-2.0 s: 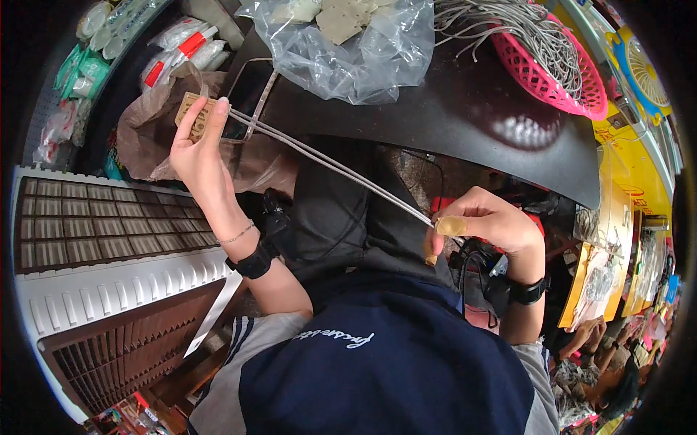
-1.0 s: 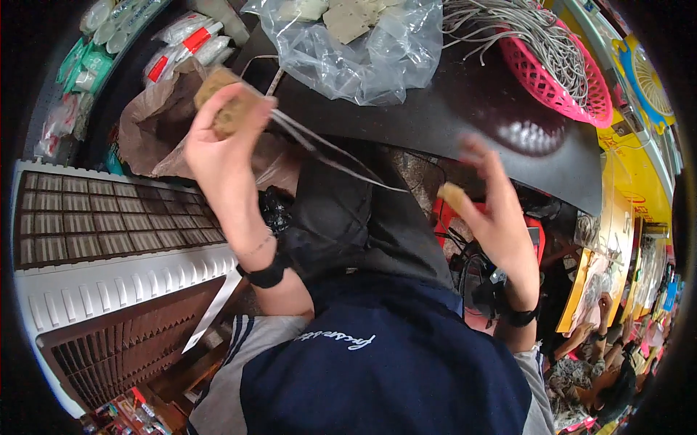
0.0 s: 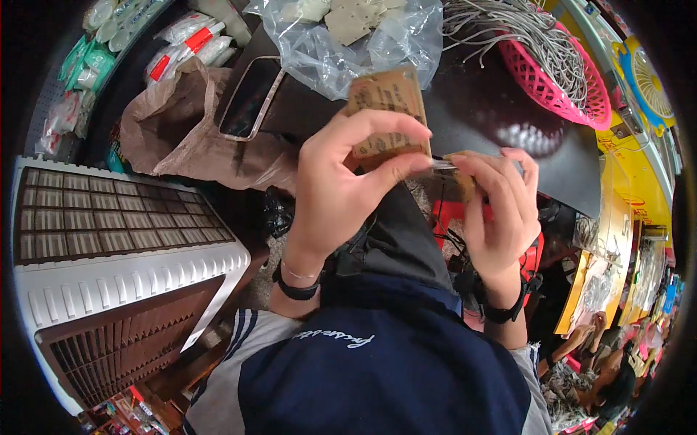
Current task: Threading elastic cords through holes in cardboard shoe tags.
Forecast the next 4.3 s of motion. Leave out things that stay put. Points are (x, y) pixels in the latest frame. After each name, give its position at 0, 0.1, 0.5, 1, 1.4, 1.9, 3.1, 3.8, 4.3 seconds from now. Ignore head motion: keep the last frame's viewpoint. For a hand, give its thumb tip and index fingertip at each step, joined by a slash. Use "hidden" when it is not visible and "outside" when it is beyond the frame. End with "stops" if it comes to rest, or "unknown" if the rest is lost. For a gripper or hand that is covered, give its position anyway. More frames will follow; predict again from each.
brown cardboard shoe tags: (388, 113) (402, 129) (409, 131) (380, 127) (438, 173) (433, 169) (425, 172) (431, 171) (444, 180)
gray elastic cord: (442, 165) (446, 170) (445, 172) (490, 159) (484, 219) (477, 214) (472, 238) (478, 242) (459, 232)
left hand: (418, 162)/(413, 129) (420, 179)/(424, 145) (421, 184)/(426, 149) (406, 173)/(379, 79) (431, 215)/(447, 142) (437, 226)/(439, 141) (432, 239)/(413, 121) (437, 229)/(424, 118) (435, 214)/(462, 158)
right hand: (467, 181)/(463, 162) (470, 180)/(464, 162) (455, 186)/(460, 170) (645, 219)/(628, 173) (512, 167)/(526, 143) (497, 159)/(496, 136) (462, 209)/(463, 185) (472, 199)/(468, 175) (468, 193)/(467, 176)

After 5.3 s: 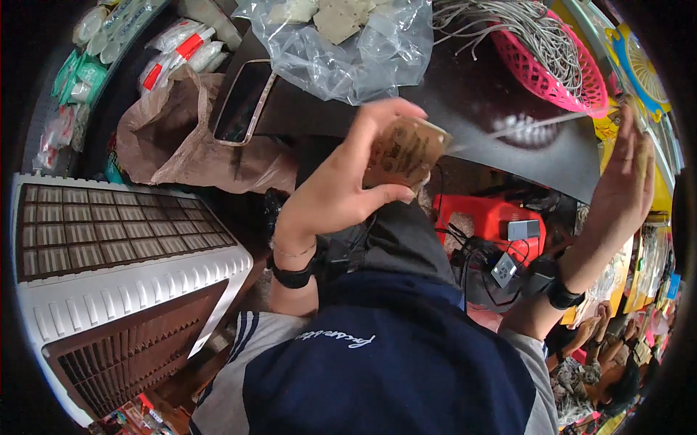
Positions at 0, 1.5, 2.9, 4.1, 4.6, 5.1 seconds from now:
brown cardboard shoe tags: (407, 152) (425, 138) (445, 200) (406, 153) (396, 154) (414, 173)
gray elastic cord: (512, 130) (463, 152) (462, 166) (459, 143) (446, 169) (447, 184)
left hand: (410, 198)/(420, 120) (437, 176)/(416, 104) (431, 219)/(456, 174) (415, 207)/(416, 126) (413, 215)/(413, 122) (423, 231)/(426, 145)
right hand: (643, 148)/(636, 120) (460, 167)/(467, 149) (471, 215)/(470, 208) (519, 165)/(519, 154) (470, 170)/(463, 158) (472, 165)/(474, 152)

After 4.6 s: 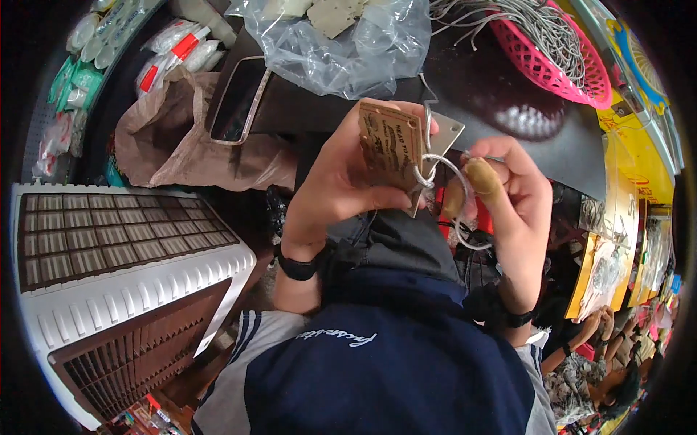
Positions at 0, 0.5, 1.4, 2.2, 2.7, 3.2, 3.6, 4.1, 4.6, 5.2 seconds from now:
brown cardboard shoe tags: (396, 150) (415, 170) (430, 202) (427, 211) (427, 162) (443, 167) (459, 173) (454, 187) (431, 190) (445, 187)
gray elastic cord: (449, 165) (450, 181) (460, 182) (485, 168) (496, 142) (492, 134) (493, 135) (485, 182) (528, 171) (452, 210)
left hand: (415, 213)/(414, 116) (425, 230)/(428, 140) (416, 231)/(442, 189) (410, 243)/(446, 198) (421, 214)/(437, 143) (443, 209)/(448, 128) (441, 201)/(467, 152) (432, 202)/(464, 168) (410, 220)/(447, 176) (430, 225)/(448, 142)
right hand: (475, 166)/(466, 154) (476, 160)/(479, 146) (558, 140)/(550, 123) (533, 128)/(509, 124) (566, 153)/(565, 133) (490, 180)/(496, 162) (494, 178)/(498, 162) (504, 182)/(495, 170) (622, 164)/(626, 150) (476, 178)/(482, 166)

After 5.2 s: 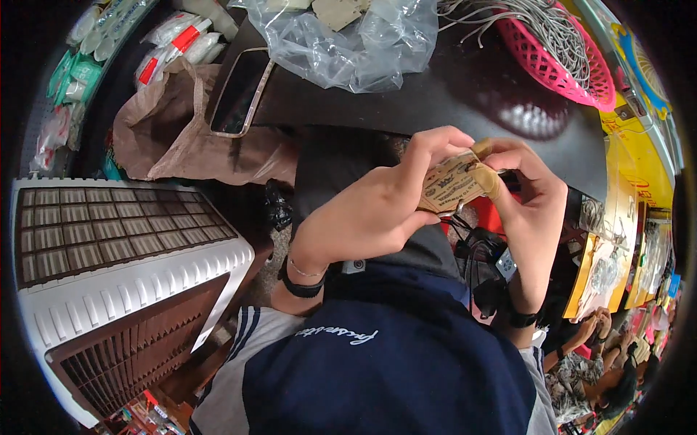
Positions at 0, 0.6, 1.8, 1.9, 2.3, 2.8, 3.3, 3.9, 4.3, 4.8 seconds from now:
brown cardboard shoe tags: (452, 183) (457, 189) (441, 165) (441, 165) (442, 168) (434, 159) (440, 164) (448, 157) (437, 161) (458, 188)
gray elastic cord: (458, 207) (462, 209) (486, 146) (485, 146) (486, 150) (474, 145) (484, 146) (495, 136) (479, 137) (514, 160)
left hand: (435, 221)/(457, 138) (444, 228)/(472, 155) (427, 221)/(460, 131) (426, 222)/(460, 131) (426, 231)/(463, 136) (424, 214)/(451, 127) (438, 218)/(461, 133) (459, 209)/(476, 134) (433, 214)/(459, 135) (449, 241)/(481, 172)
right hand: (483, 175)/(489, 163) (485, 174)/(491, 163) (467, 219)/(469, 189) (466, 220)/(468, 190) (460, 223)/(467, 193) (469, 198)/(486, 178) (487, 190)/(498, 161) (489, 168)/(509, 152) (496, 171)/(510, 149) (528, 146)/(521, 129)

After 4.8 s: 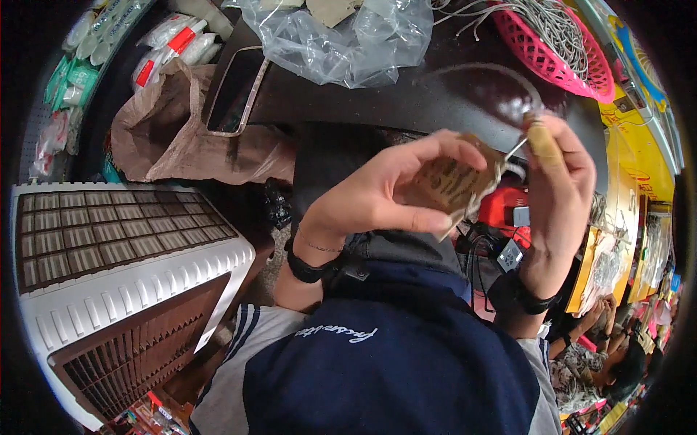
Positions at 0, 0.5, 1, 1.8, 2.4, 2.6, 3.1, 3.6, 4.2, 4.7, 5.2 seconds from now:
brown cardboard shoe tags: (455, 182) (439, 186) (439, 181) (441, 168) (451, 190) (445, 190) (457, 214) (449, 221) (438, 229) (447, 235) (456, 242)
gray elastic cord: (512, 152) (494, 146) (493, 147) (495, 144) (504, 141) (502, 142) (533, 163) (539, 171) (453, 193) (443, 178) (453, 185)
left hand: (448, 236)/(479, 164) (428, 227)/(466, 161) (434, 219)/(467, 150) (441, 216)/(467, 150) (445, 227)/(478, 177) (464, 218)/(474, 187) (461, 224)/(478, 208) (463, 218)/(478, 206) (437, 194)/(441, 180) (440, 187)/(441, 176) (435, 193)/(448, 176)
right hand: (526, 137)/(519, 120) (498, 178)/(494, 156) (496, 178)/(496, 164) (521, 160)/(533, 176) (495, 177)/(488, 158) (491, 175)/(486, 154) (574, 127)/(553, 107) (598, 140)/(585, 106) (483, 211)/(486, 193) (463, 202)/(467, 187) (460, 195)/(466, 185)

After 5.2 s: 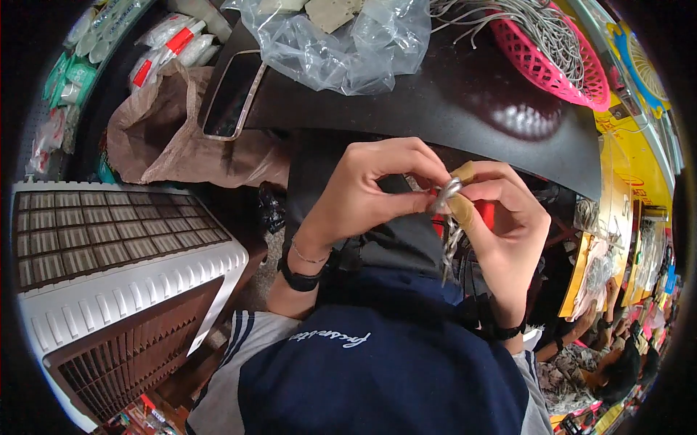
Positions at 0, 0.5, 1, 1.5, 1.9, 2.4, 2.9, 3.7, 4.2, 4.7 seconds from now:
brown cardboard shoe tags: (450, 250) (456, 227) (412, 250) (410, 271) (413, 273) (399, 247) (544, 201) hidden hidden hidden
gray elastic cord: (448, 194) (454, 196) (439, 189) (406, 180) (375, 171) (367, 173) (552, 150) hidden hidden hidden
left hand: (429, 201)/(443, 184) (436, 185)/(442, 175) (427, 160)/(428, 146) (385, 124)/(387, 117) (331, 104)/(335, 93) (307, 105)/(308, 93) (329, 130)/(327, 69) (349, 115)/(354, 93) (348, 93)/(358, 76) (324, 96)/(334, 81)
right hand: (454, 203)/(460, 193) (455, 202)/(462, 182) (418, 228)/(429, 185) (413, 247)/(402, 175) (405, 248)/(388, 184) (398, 230)/(385, 172) (579, 198)/(572, 175) (623, 172)/(622, 161) (587, 56)/(580, 50) (578, 54)/(584, 69)

